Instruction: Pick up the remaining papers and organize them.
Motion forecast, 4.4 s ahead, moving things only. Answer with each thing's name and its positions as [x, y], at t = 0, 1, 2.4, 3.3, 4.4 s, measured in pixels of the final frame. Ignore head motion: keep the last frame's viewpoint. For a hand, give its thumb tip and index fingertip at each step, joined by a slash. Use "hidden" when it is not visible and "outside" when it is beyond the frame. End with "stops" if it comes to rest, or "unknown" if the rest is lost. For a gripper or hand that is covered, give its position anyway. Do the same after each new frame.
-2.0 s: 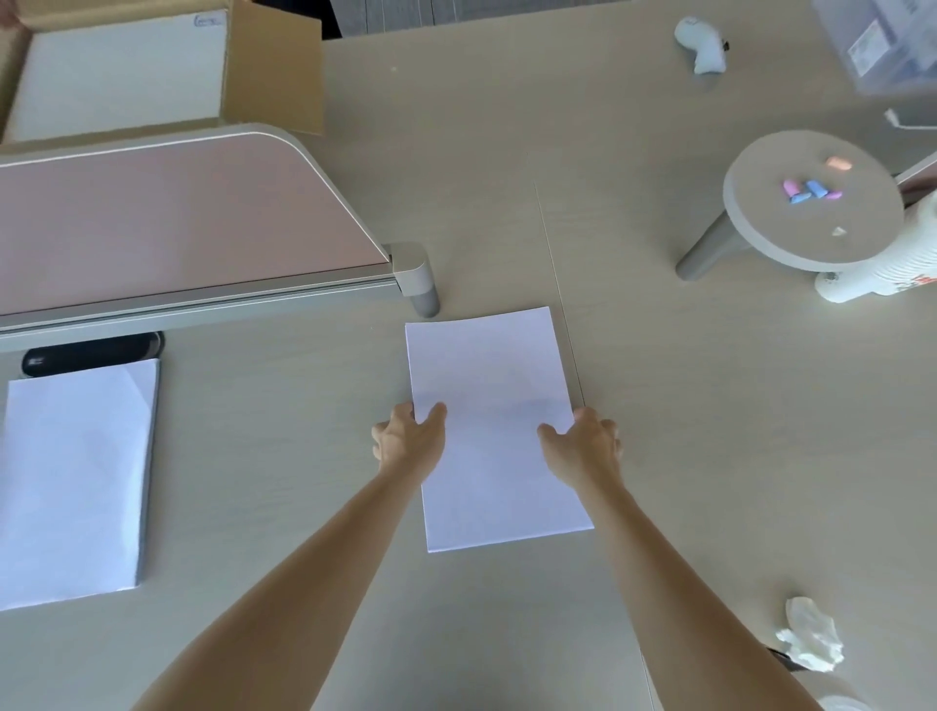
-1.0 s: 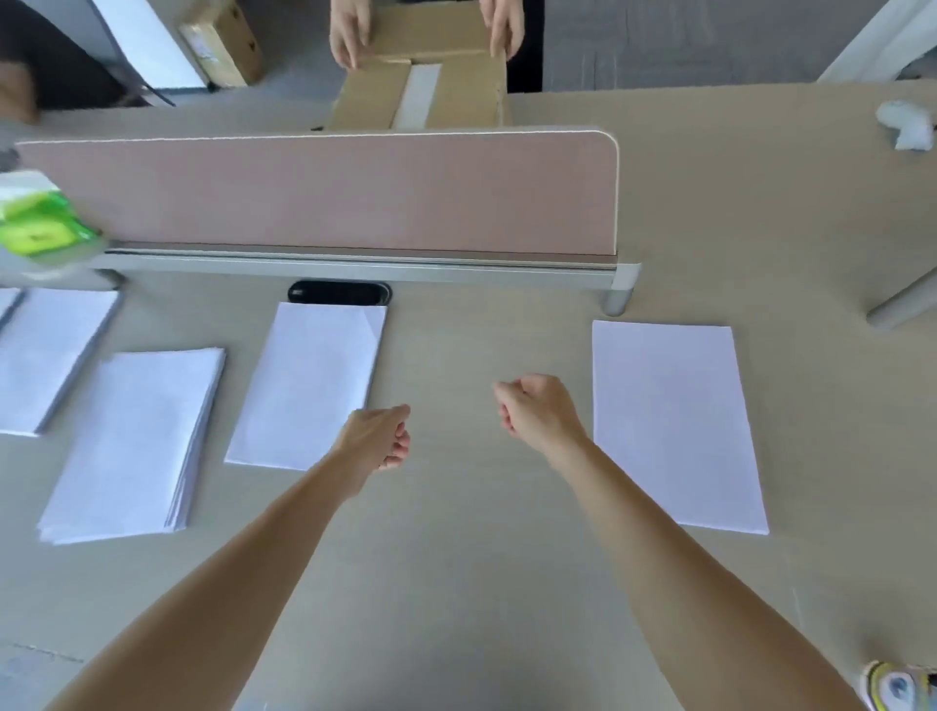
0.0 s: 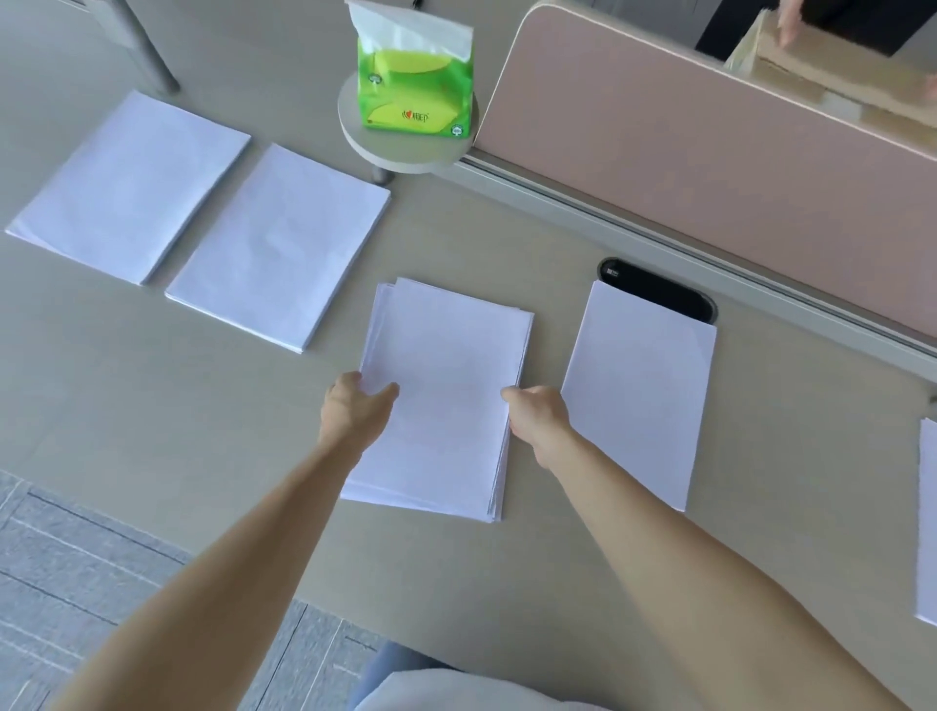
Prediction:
white paper stack: [439, 396] [436, 404] [539, 378] outside outside
left hand: [391, 384]/[359, 375] [393, 399]/[372, 401] [470, 320]/[461, 344] outside outside
right hand: [508, 401]/[528, 404] [492, 394]/[509, 404] [608, 390]/[599, 362] outside outside

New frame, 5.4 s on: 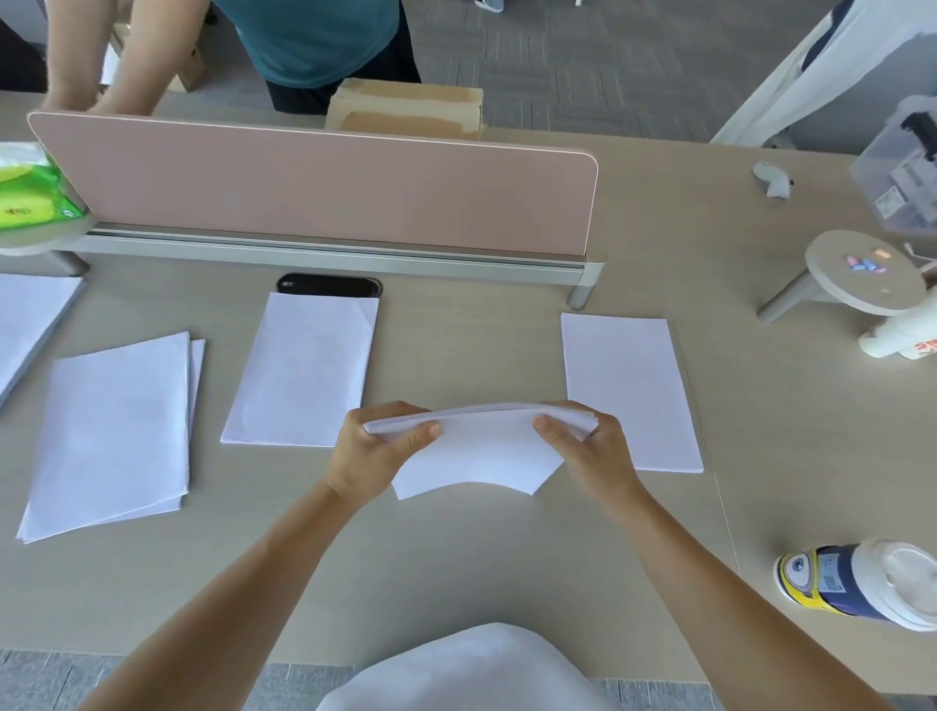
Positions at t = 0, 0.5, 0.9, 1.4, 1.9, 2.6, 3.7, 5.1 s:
white paper stack: [480, 446] [479, 446] [495, 385] [696, 385] outside outside [769, 400] [772, 398]
left hand: [443, 421]/[433, 437] [439, 396]/[426, 427] [424, 272]/[417, 314] [598, 326]/[595, 373] [930, 305]/[915, 352] [867, 282]/[844, 319] [727, 367]/[699, 382] [743, 384]/[721, 402]
right hand: [531, 416]/[528, 412] [520, 410]/[529, 423] [602, 336]/[584, 358] [908, 290]/[847, 317] outside outside [815, 377]/[812, 392] [815, 400]/[826, 407]

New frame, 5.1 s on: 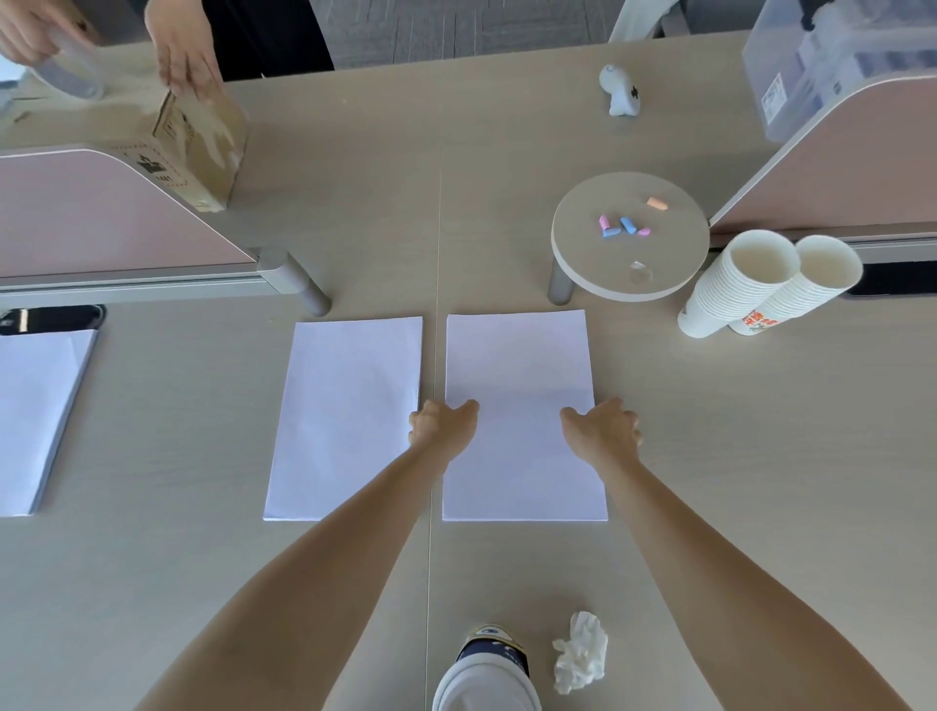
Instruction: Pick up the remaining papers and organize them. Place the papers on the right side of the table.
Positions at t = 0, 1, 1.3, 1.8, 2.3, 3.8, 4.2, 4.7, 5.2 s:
white paper stack: outside outside outside outside outside outside outside [45, 688] outside
left hand: [465, 406]/[457, 425] outside outside outside outside outside outside outside/[29, 524] outside
right hand: [573, 414]/[604, 416] outside outside outside outside outside outside outside unknown

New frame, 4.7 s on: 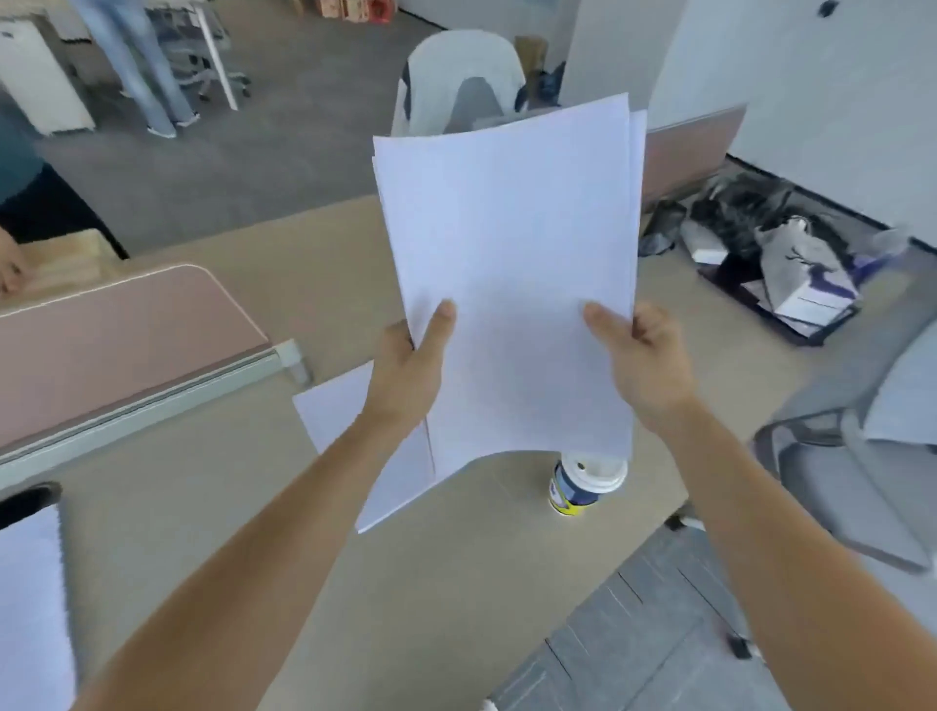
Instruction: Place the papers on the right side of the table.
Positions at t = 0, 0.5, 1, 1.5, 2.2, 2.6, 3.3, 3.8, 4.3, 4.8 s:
white paper stack: [515, 290] [782, 310] [861, 247] [786, 190] [704, 293] [702, 303] [728, 303] [734, 311] [732, 320] [744, 313]
left hand: [446, 294]/[446, 299] [722, 289]/[724, 267] [821, 231]/[832, 224] [752, 186]/[750, 189] [704, 305]/[695, 298] [696, 317]/[680, 307] [719, 300]/[715, 305] [727, 309]/[705, 318] [716, 323]/[715, 319] [740, 301]/[730, 302]
right hand: [585, 306]/[578, 323] [862, 311]/[838, 346] [913, 259]/[913, 262] [847, 188]/[838, 199] [716, 287]/[715, 279] [723, 295]/[722, 284] [740, 286]/[736, 284] [748, 295]/[745, 284] [748, 302]/[744, 293] [753, 300]/[750, 290]

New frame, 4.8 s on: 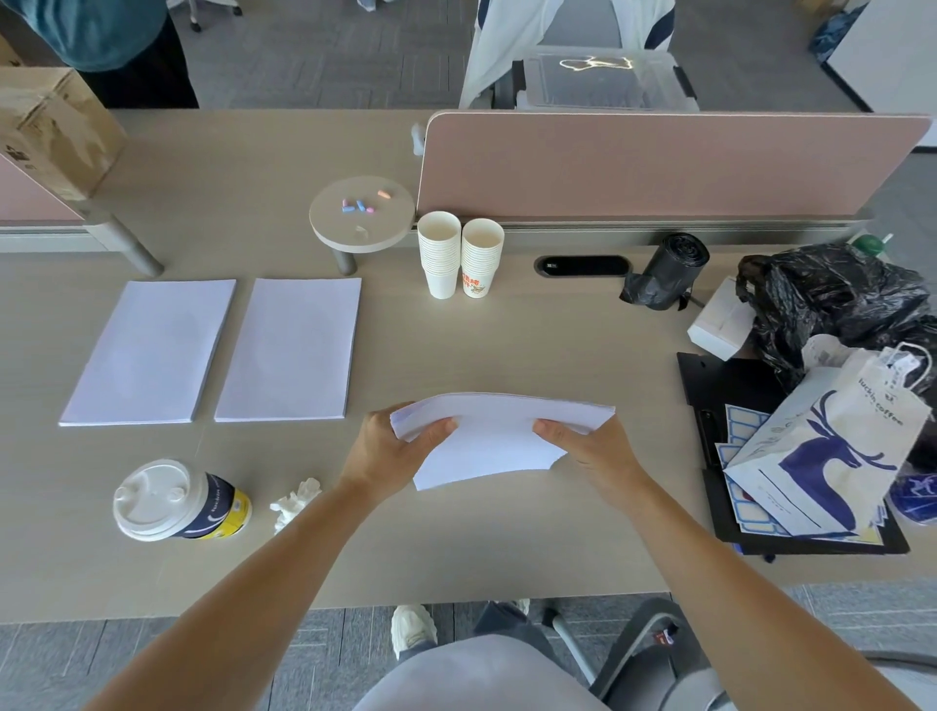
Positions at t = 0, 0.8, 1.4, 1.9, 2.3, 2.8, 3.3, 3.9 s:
white paper stack: [493, 435] [493, 396] [558, 330] [601, 346] [591, 343] [585, 337] [588, 341] [592, 339]
left hand: [456, 416]/[457, 409] [443, 364]/[431, 384] [487, 296]/[480, 343] [552, 309]/[549, 339] [548, 315]/[546, 336] [537, 312]/[519, 323] [545, 319]/[534, 331] [542, 325]/[550, 342]
right hand: [535, 427]/[537, 409] [561, 350]/[556, 348] [666, 287]/[656, 322] [660, 319]/[657, 337] [639, 317]/[637, 330] [624, 312]/[633, 320] [621, 328]/[637, 335] [633, 334]/[643, 344]

